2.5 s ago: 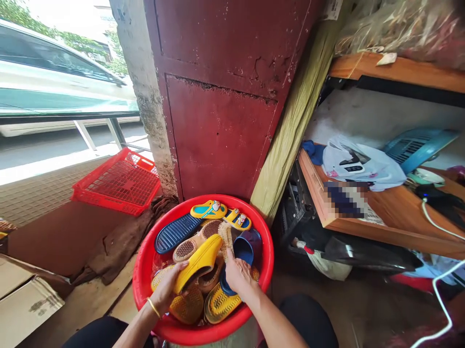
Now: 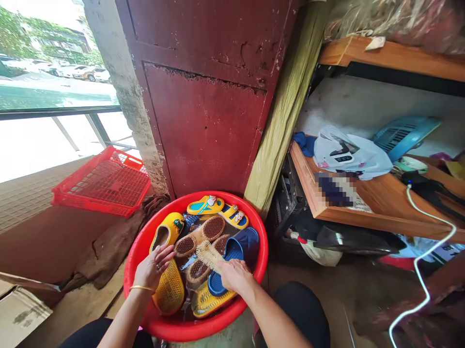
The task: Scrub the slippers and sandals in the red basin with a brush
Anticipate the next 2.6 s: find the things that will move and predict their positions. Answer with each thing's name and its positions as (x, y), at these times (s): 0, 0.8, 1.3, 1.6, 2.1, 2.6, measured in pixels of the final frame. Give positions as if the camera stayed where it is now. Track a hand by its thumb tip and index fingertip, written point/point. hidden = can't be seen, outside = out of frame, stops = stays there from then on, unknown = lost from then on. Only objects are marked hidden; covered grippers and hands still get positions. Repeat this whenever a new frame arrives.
scrub brush with blue handle: (214, 260) (222, 252) (214, 246) (218, 255) stops
yellow clog slipper: (169, 288) (169, 288) (169, 288) (169, 288) (120, 316) (76, 342)
navy blue slipper: (235, 255) (234, 255) (218, 249) (227, 255) stops
left hand: (163, 250)/(168, 249) (219, 284)/(215, 267) (201, 257)/(202, 256) (192, 277)/(196, 269) (185, 311)/(188, 278) (175, 281)/(184, 263)
right hand: (224, 276)/(217, 272) (233, 270)/(225, 259) (224, 267)/(217, 251) (233, 272)/(222, 261) (231, 270)/(221, 258) (231, 270)/(220, 257)

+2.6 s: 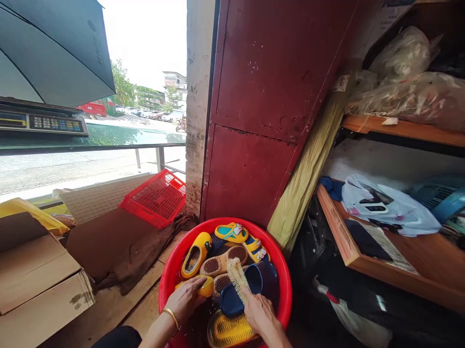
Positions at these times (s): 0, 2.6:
scrub brush with blue handle: (240, 283) (249, 303)
yellow clog slipper: (198, 287) (222, 270)
left hand: (201, 300)/(210, 283) (209, 271)/(215, 279)

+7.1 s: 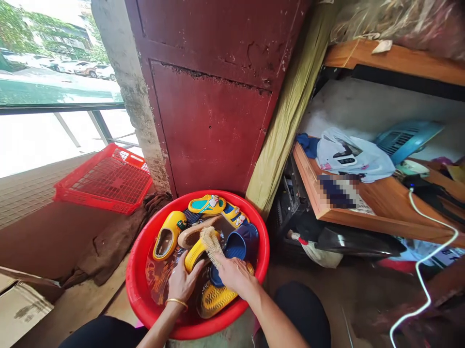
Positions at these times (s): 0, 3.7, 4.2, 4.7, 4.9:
scrub brush with blue handle: (215, 250) (229, 242) (201, 250) (201, 268) (207, 259)
yellow clog slipper: (198, 251) (209, 265) (198, 271) (177, 260) (169, 247)
left hand: (199, 261)/(192, 253) (209, 279)/(209, 252) (207, 293)/(205, 264) (180, 257)/(177, 244) (170, 249)/(168, 238)
right hand: (223, 269)/(214, 256) (224, 250)/(226, 235) (218, 276)/(207, 260) (210, 293)/(204, 273) (208, 289)/(203, 268)

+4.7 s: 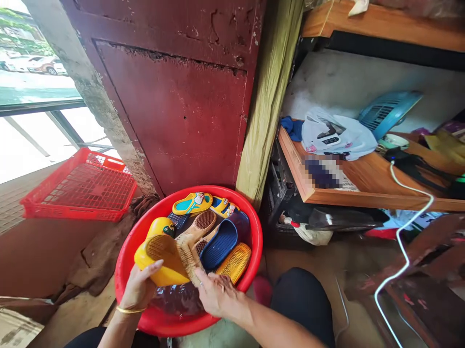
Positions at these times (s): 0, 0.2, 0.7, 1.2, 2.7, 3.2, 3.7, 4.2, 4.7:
scrub brush with blue handle: (193, 265) (198, 256) (209, 245) (212, 251) (201, 292) (202, 289) (224, 240) (202, 258) (185, 273)
yellow clog slipper: (163, 261) (154, 249) (166, 249) (188, 262) hidden (180, 267) (176, 259) (184, 258) (158, 247)
left hand: (166, 258)/(164, 245) (154, 251)/(152, 241) (162, 249)/(161, 240) (190, 250)/(182, 244) unknown
right hand: (204, 287)/(197, 269) (201, 284)/(194, 264) (220, 271)/(213, 254) (219, 267)/(212, 255) (221, 303)/(209, 296) (226, 297)/(208, 293) (232, 253)/(222, 237) (206, 278)/(198, 257) (207, 297)/(190, 282)

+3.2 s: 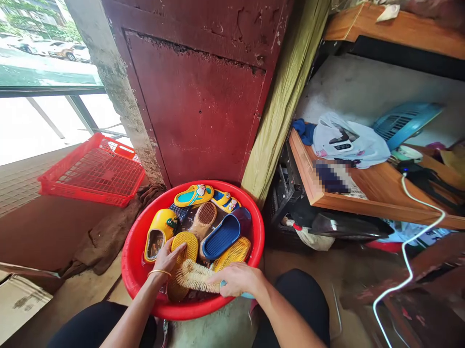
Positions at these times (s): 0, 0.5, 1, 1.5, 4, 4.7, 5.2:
scrub brush with blue handle: (203, 279) (227, 234) (206, 250) (188, 262) hidden (196, 273) (209, 260)
yellow clog slipper: (182, 257) (179, 248) (188, 248) (164, 235) hidden (178, 241) (193, 244)
left hand: (188, 243)/(183, 239) (169, 233)/(176, 229) (181, 223)/(195, 225) (152, 221)/(169, 220) unknown
right hand: (226, 289)/(209, 284) (234, 247)/(226, 231) (209, 269)/(202, 248) (208, 287)/(192, 271) unknown

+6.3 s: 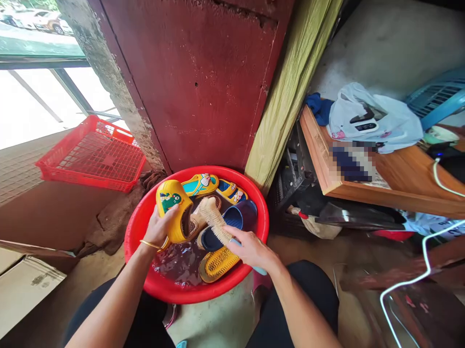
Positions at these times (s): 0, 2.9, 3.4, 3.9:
scrub brush with blue handle: (221, 227) (179, 282) (234, 228) (237, 220)
yellow clog slipper: (177, 211) (193, 211) stops
yellow slide sandal: (220, 262) (220, 262) (239, 255) (200, 254)
left hand: (181, 207)/(179, 200) (238, 273)/(239, 270) (225, 263)/(231, 248) (199, 248)/(201, 241)
right hand: (230, 245)/(221, 229) (186, 336)/(171, 293) (248, 241)/(238, 230) (243, 231)/(237, 218)

